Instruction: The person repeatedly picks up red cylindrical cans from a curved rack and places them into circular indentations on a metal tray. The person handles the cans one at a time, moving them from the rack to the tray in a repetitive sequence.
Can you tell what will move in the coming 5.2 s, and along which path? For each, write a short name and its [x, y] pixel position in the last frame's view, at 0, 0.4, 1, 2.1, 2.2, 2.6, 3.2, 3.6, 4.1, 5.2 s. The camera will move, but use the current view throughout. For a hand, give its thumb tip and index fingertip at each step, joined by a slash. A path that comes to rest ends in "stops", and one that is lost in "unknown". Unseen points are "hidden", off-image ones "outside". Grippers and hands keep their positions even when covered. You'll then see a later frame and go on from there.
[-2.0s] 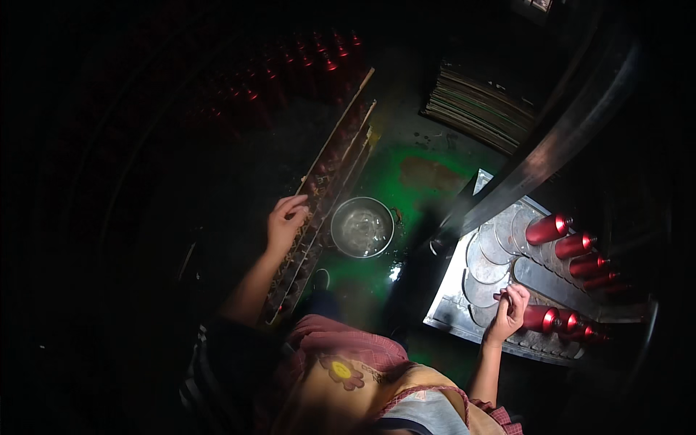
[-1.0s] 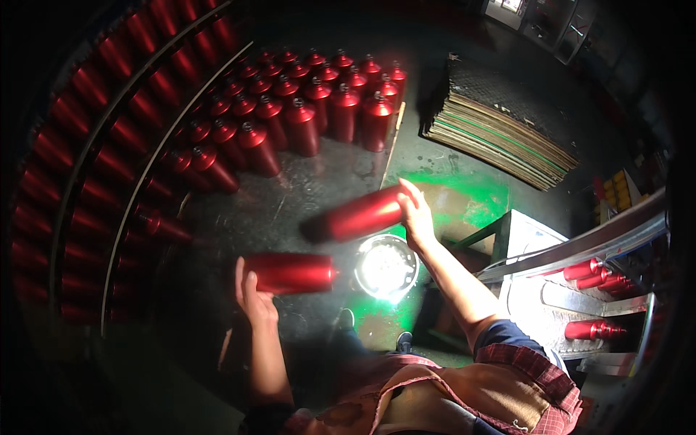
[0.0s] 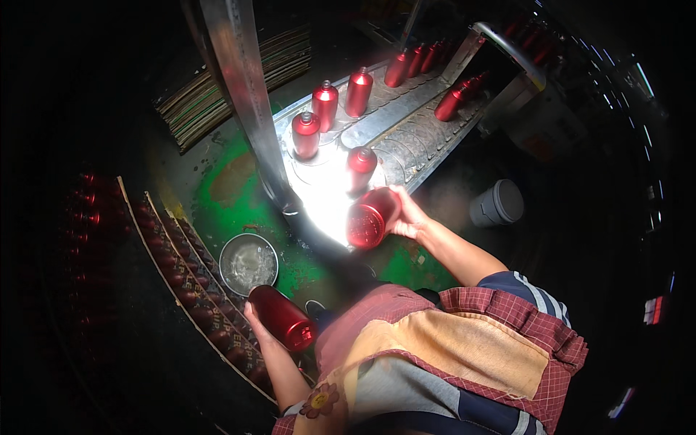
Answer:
red metal can: [283, 318] [437, 124] [439, 130] hidden hidden hidden hidden hidden hidden hidden
red metal can: [373, 216] [458, 108] [460, 112] hidden hidden hidden hidden hidden hidden hidden
red metal can: hidden hidden hidden [142, 420] [144, 422] [187, 417] [182, 330] [201, 329] [410, 172] [415, 47]
red metal can: hidden hidden hidden [112, 359] [122, 357] [179, 304] [178, 234] [273, 251] [445, 139] [449, 100]
left hand: [244, 302]/[258, 289] [445, 134]/[444, 117] [423, 178]/[422, 170] [138, 415]/[129, 417] [141, 418]/[133, 421] outside [185, 323]/[182, 308] [194, 321]/[200, 302] [411, 177]/[406, 160] [404, 37]/[397, 27]
right hand: [388, 184]/[371, 190] [449, 109]/[451, 98] [457, 145]/[456, 142] [117, 376]/[106, 376] [123, 373]/[111, 370] [160, 291]/[160, 280] [181, 235]/[168, 261] [275, 210]/[256, 228] [447, 145]/[447, 127] [454, 89]/[456, 83]

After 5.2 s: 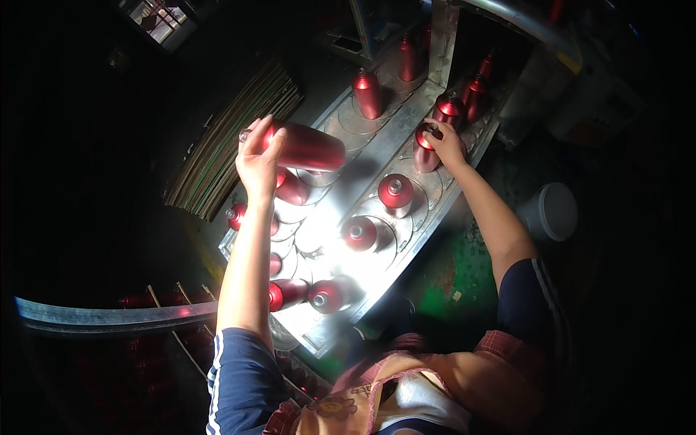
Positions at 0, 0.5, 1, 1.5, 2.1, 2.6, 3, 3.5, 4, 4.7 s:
red metal can: [299, 147] [308, 158] [265, 237] hidden hidden hidden hidden hidden hidden hidden
red metal can: [167, 403] [167, 403] [167, 403] [167, 403] [167, 403] [176, 404] [196, 401] [221, 397] [246, 382] [285, 294]
red metal can: [159, 388] [159, 388] [159, 388] [159, 388] [163, 375] [169, 377] [177, 361] [225, 382] [432, 223] [405, 96]
left hand: [279, 138]/[267, 123] [308, 144]/[300, 131] [239, 349]/[238, 342] [217, 433]/[221, 427] [179, 403]/[170, 402] [179, 403]/[174, 403] [202, 393]/[199, 386] [222, 390]/[224, 379] [212, 375]/[213, 355] [296, 292]/[282, 284]
right hand: [426, 135]/[430, 119] [513, 249]/[519, 235] [335, 317]/[332, 304] [227, 414]/[219, 410] [168, 377]/[158, 374] [165, 367]/[158, 359] [182, 355]/[184, 361] [210, 350]/[207, 348] [469, 166]/[443, 151] [413, 79]/[413, 55]

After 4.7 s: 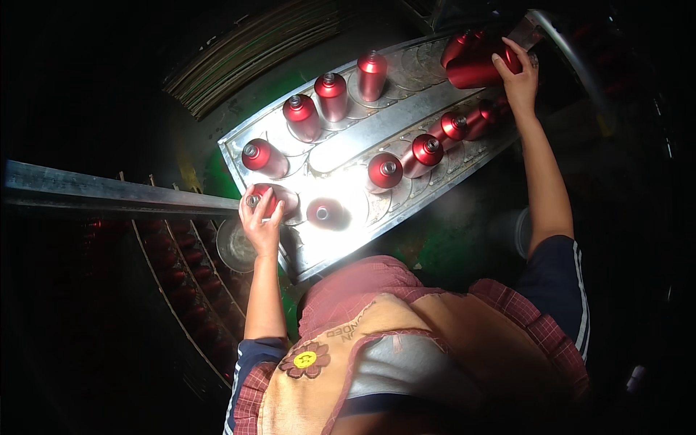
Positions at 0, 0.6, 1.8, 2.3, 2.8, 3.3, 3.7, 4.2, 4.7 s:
red metal can: [274, 202] [366, 240] hidden hidden hidden hidden hidden hidden hidden
red metal can: [478, 65] [409, 80] hidden hidden hidden hidden hidden hidden hidden
red metal can: hidden hidden hidden [120, 330] [159, 348] [156, 303] [156, 295] [229, 302] [318, 193]
red metal can: [105, 298] [105, 298] [105, 298] [113, 301] [150, 287] [158, 241] [166, 235] [302, 277] [454, 172]
left hand: [280, 207]/[270, 192] [369, 256]/[369, 244] [131, 363]/[122, 361] [114, 328]/[106, 329] [148, 369]/[145, 360] [154, 307]/[153, 295] [156, 292]/[155, 281] [196, 299]/[203, 287] [337, 205]/[335, 188]
right hand: [489, 57]/[498, 40] [407, 63]/[404, 44] [115, 323]/[104, 324] [111, 313]/[103, 314] [127, 295]/[128, 278] [149, 255]/[149, 262] [160, 245]/[149, 262] [308, 278]/[288, 274] [501, 158]/[496, 139]

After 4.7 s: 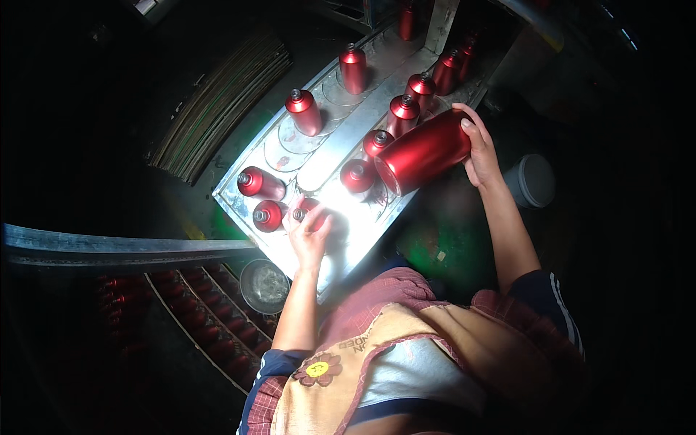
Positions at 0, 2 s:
red metal can: [426, 152] [347, 198]
left hand: [330, 219]/[322, 204] [237, 352]/[235, 346]
right hand: [464, 121]/[454, 105] [361, 173]/[370, 151]

